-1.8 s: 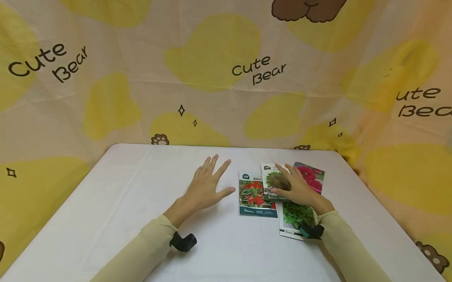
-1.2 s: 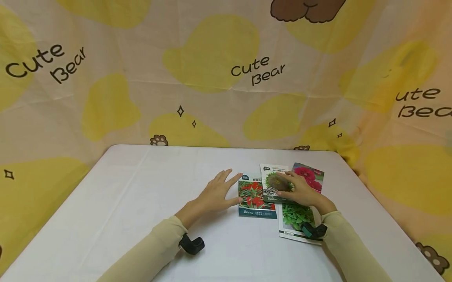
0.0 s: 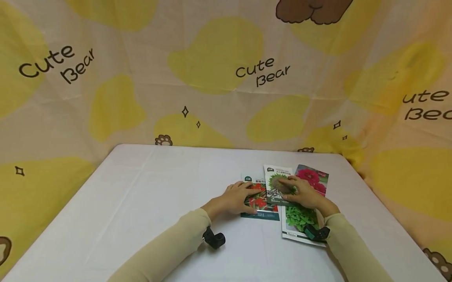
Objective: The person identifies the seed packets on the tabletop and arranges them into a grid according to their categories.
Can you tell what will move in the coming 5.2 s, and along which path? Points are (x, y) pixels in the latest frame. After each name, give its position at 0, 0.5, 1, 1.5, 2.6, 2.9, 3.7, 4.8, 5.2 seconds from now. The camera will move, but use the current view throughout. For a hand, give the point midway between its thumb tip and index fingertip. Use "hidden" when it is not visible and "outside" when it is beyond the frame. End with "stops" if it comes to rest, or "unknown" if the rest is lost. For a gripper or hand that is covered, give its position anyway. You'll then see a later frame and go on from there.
teal seed packet with red flowers: (259, 197) (257, 198) (251, 201) (240, 207) (209, 214) (194, 216) (160, 220) (139, 219) (139, 220)
left hand: (258, 201) (255, 202) (249, 206) (238, 212) (208, 218) (194, 222) (160, 225) (139, 221) (138, 221)

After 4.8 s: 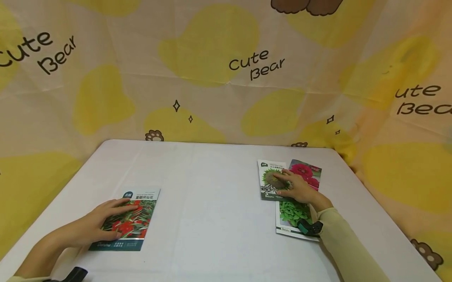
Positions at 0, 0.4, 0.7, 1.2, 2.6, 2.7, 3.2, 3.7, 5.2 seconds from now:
sunflower seed packet: (274, 180) (274, 180) (273, 181) (268, 185) (253, 196) (251, 197) (243, 202) (235, 205) (208, 219)
right hand: (273, 184) (273, 184) (272, 185) (266, 188) (252, 200) (250, 201) (242, 206) (234, 211) (209, 226)

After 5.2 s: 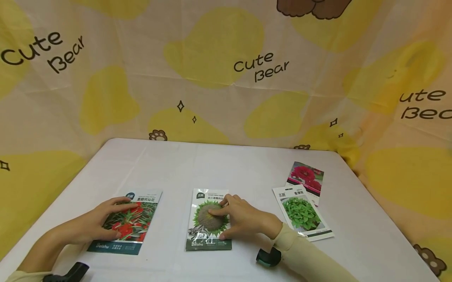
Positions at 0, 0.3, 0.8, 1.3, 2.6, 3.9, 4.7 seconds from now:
sunflower seed packet: (210, 219) (204, 220) (192, 222) (187, 223) stops
right hand: (211, 225) (204, 227) (194, 230) (188, 232) (184, 230) (220, 203) (256, 178)

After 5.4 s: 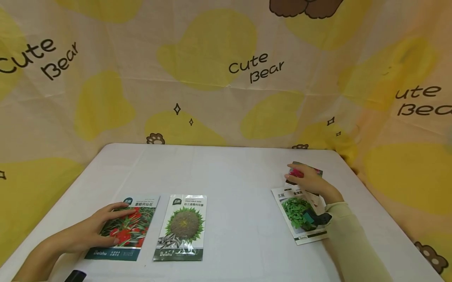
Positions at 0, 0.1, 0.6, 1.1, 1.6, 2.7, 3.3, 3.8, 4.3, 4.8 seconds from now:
pink flower seed packet: (303, 181) (303, 181) (303, 180) (302, 179) (296, 176) (283, 168) (277, 168) (269, 167) (260, 167) (249, 167)
right hand: (284, 171) (288, 172) (297, 176) (296, 177) (292, 174) (280, 169) (274, 168) (267, 168) (256, 168) (246, 169)

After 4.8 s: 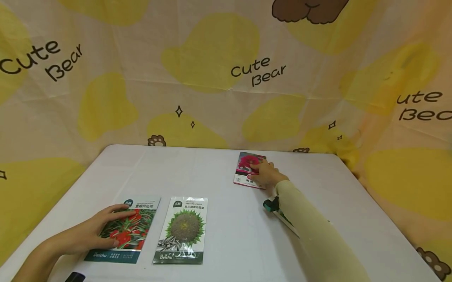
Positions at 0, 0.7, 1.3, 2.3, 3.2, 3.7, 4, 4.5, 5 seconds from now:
pink flower seed packet: (250, 170) (238, 170) (229, 171) (215, 171) (203, 172) (195, 172) (189, 172) (178, 173) (175, 174)
right hand: (247, 172) (235, 172) (225, 173) (209, 172) (198, 173) (190, 175) (186, 176) (176, 177) (174, 181)

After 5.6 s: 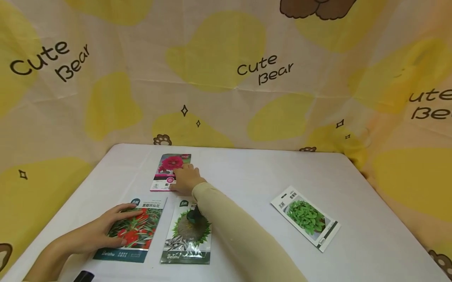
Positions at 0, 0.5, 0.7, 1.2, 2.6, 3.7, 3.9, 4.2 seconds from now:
pink flower seed packet: (172, 172) (164, 173) (162, 173) (160, 172) (162, 169) stops
right hand: (168, 181) (161, 183) (158, 181) (157, 180) (164, 174) (183, 180) (191, 185) (201, 188)

